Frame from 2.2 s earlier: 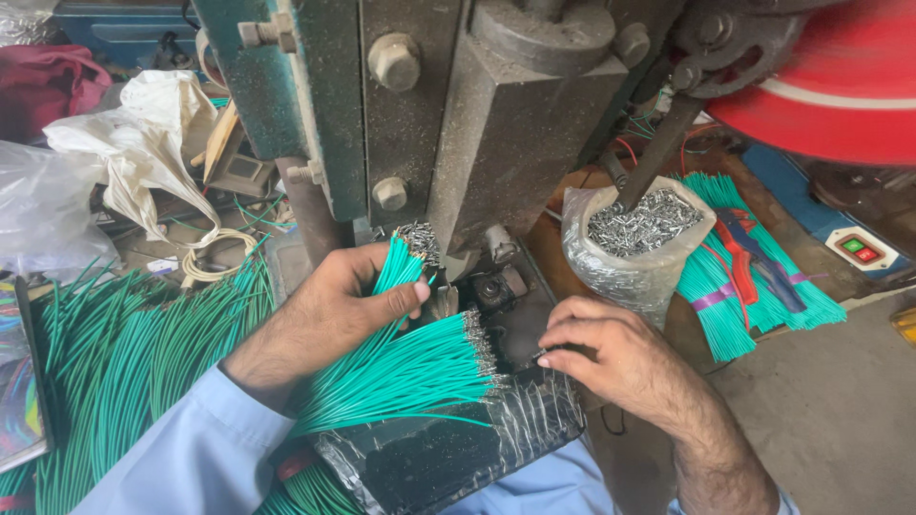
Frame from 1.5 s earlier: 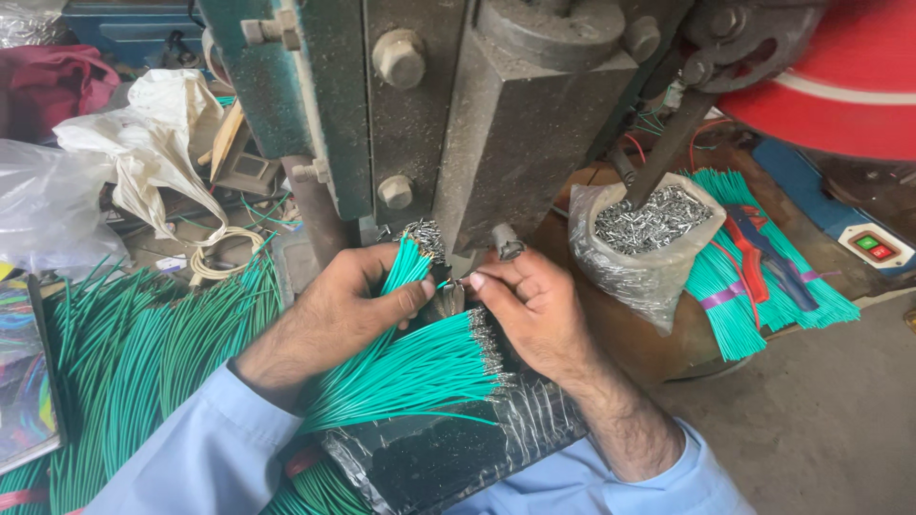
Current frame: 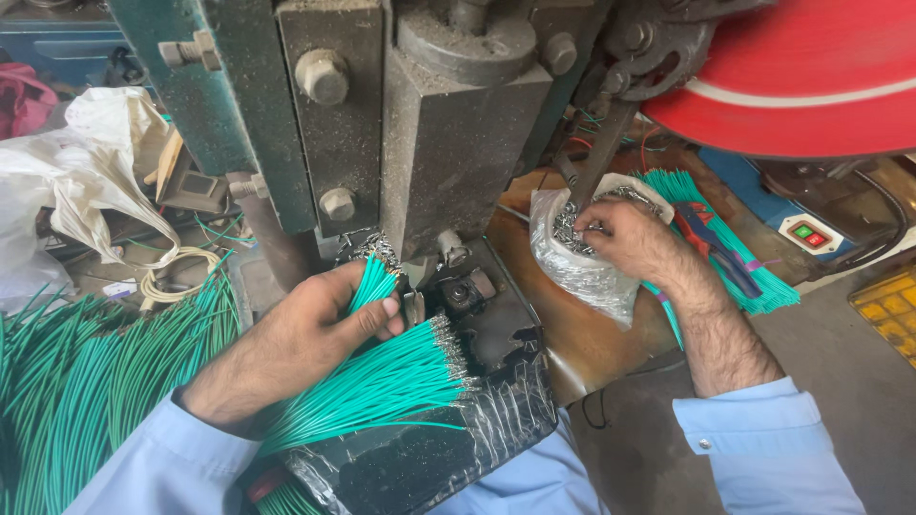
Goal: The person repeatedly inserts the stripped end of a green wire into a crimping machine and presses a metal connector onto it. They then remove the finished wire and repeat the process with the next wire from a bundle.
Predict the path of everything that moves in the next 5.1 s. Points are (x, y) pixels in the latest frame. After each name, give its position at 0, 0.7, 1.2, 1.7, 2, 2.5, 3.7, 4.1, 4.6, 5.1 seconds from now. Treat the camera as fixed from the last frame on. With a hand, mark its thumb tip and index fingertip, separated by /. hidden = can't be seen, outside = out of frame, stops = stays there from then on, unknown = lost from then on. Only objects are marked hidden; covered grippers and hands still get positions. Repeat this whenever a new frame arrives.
pinch of metal connectors: (580, 235) (525, 331) (502, 353) hidden hidden hidden hidden hidden hidden hidden
right hand: (587, 238)/(579, 226) (535, 325)/(525, 325) (511, 341)/(502, 336) (453, 292)/(446, 282) (435, 294)/(430, 288) (435, 296)/(432, 292) (483, 307)/(474, 299) (444, 295)/(436, 289) (443, 291)/(443, 280) (437, 291)/(432, 287)

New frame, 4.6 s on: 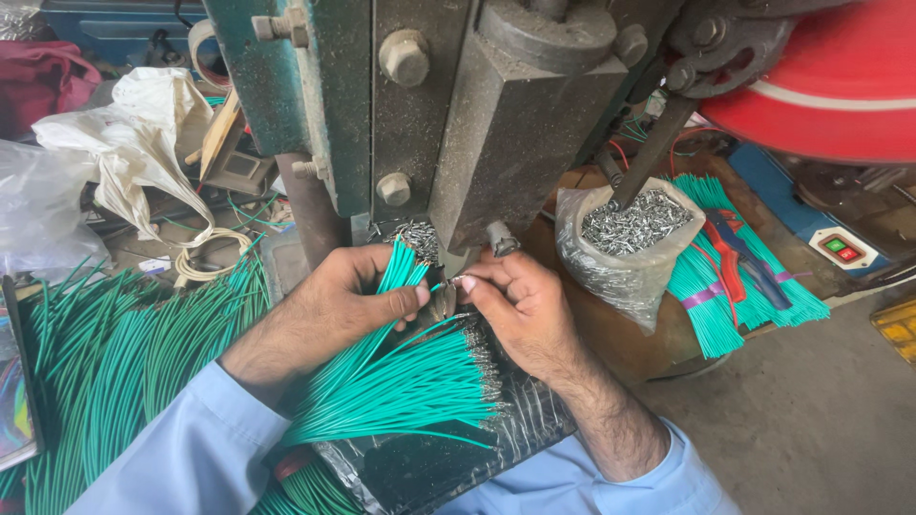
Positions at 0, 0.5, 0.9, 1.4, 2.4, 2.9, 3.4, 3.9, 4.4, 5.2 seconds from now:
small metal connector: hidden hidden hidden hidden hidden hidden (458, 280) (450, 285) (464, 302) hidden
right hand: (471, 285)/(470, 275) (464, 285)/(459, 281) (463, 287)/(463, 287) (506, 308)/(499, 299) (531, 307)/(526, 304) (516, 302)/(513, 294) (476, 285)/(468, 273) (465, 287)/(460, 282) (522, 331)/(518, 320) (483, 284)/(478, 272)

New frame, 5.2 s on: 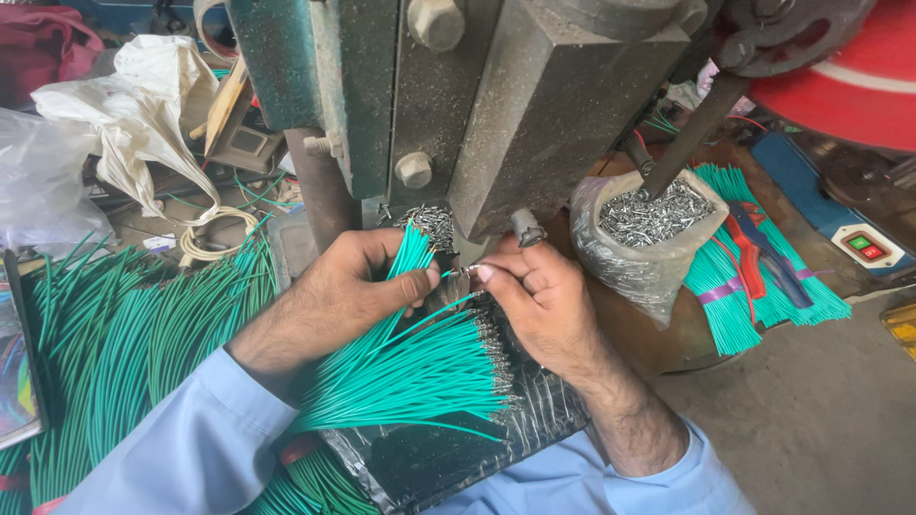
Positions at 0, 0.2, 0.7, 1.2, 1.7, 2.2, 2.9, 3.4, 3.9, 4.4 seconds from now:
small metal connector: hidden hidden hidden (523, 339) (501, 277) (467, 269) (457, 272) hidden hidden hidden
right hand: (494, 272)/(490, 260) (481, 272)/(474, 266) (476, 274)/(475, 274) (532, 338)/(527, 323) (522, 283)/(511, 269) (483, 268)/(478, 262) (474, 278)/(469, 271) (526, 338)/(523, 321) (524, 287)/(513, 280) (486, 271)/(479, 263)

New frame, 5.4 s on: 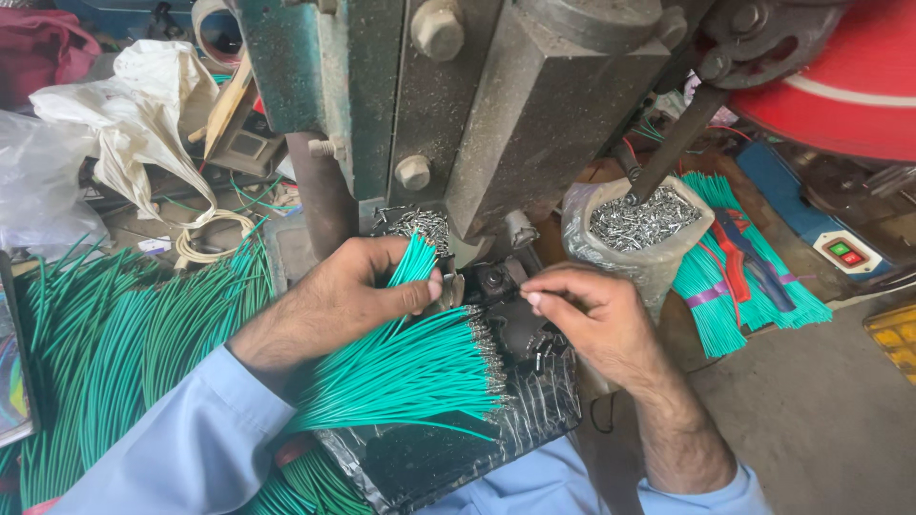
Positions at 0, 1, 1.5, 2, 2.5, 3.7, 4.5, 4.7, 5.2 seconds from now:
small metal connector: hidden (534, 322) (482, 280) (459, 273) (456, 276) hidden hidden hidden hidden
right hand: (535, 302)/(526, 290) (542, 328)/(546, 319) (502, 280)/(495, 271) (472, 278)/(467, 270) (470, 278)/(464, 273) (514, 308)/(504, 296) (492, 278)/(484, 263) (474, 275)/(467, 269) (469, 280)/(466, 281)

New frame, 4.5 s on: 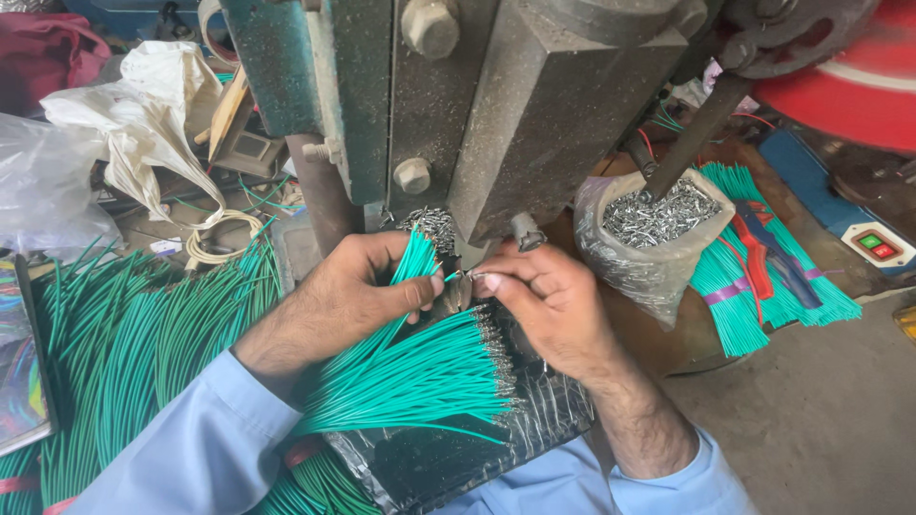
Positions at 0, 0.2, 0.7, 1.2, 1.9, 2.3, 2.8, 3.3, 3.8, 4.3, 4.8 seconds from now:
small metal connector: hidden hidden hidden hidden hidden hidden hidden (546, 364) (504, 318) (465, 274) (461, 274)
right hand: (502, 277)/(494, 261) (484, 274)/(477, 267) (478, 278)/(476, 279) (534, 328)/(531, 307) (496, 279)/(490, 265) (481, 279)/(475, 273) (479, 278)/(479, 274) (544, 355)/(545, 336) (522, 290)/(512, 280) (478, 277)/(473, 272) (477, 280)/(473, 273)

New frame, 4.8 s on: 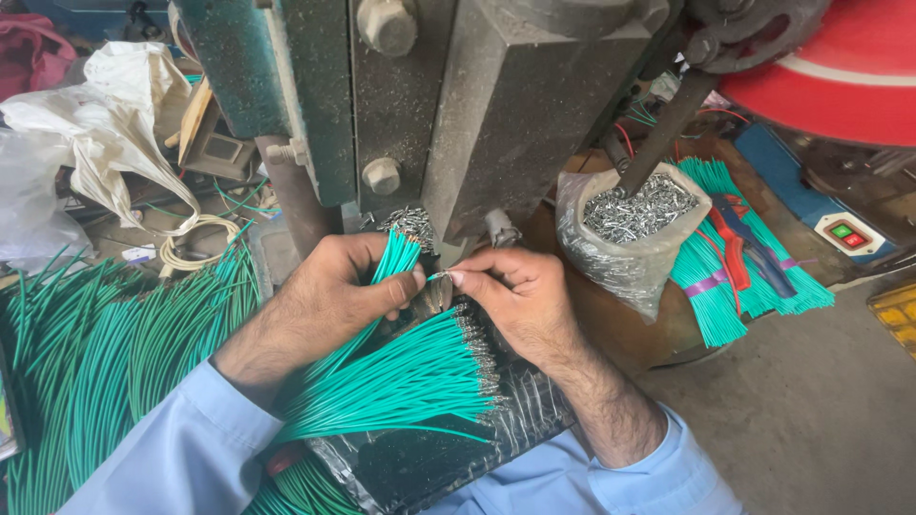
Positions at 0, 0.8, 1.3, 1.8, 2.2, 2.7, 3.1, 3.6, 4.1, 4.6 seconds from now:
pinch of metal connectors: hidden (619, 221) (621, 220) (524, 340) hidden hidden hidden hidden hidden hidden
small metal connector: hidden hidden hidden hidden hidden hidden hidden (502, 319) (461, 270) (449, 275)
right hand: (459, 278)/(456, 272) (623, 223)/(619, 207) (622, 221)/(615, 212) (530, 332)/(515, 323) (503, 272)/(493, 261) (463, 277)/(456, 268) (469, 284)/(461, 276) (508, 325)/(517, 314) (484, 274)/(475, 262) (464, 278)/(458, 274)

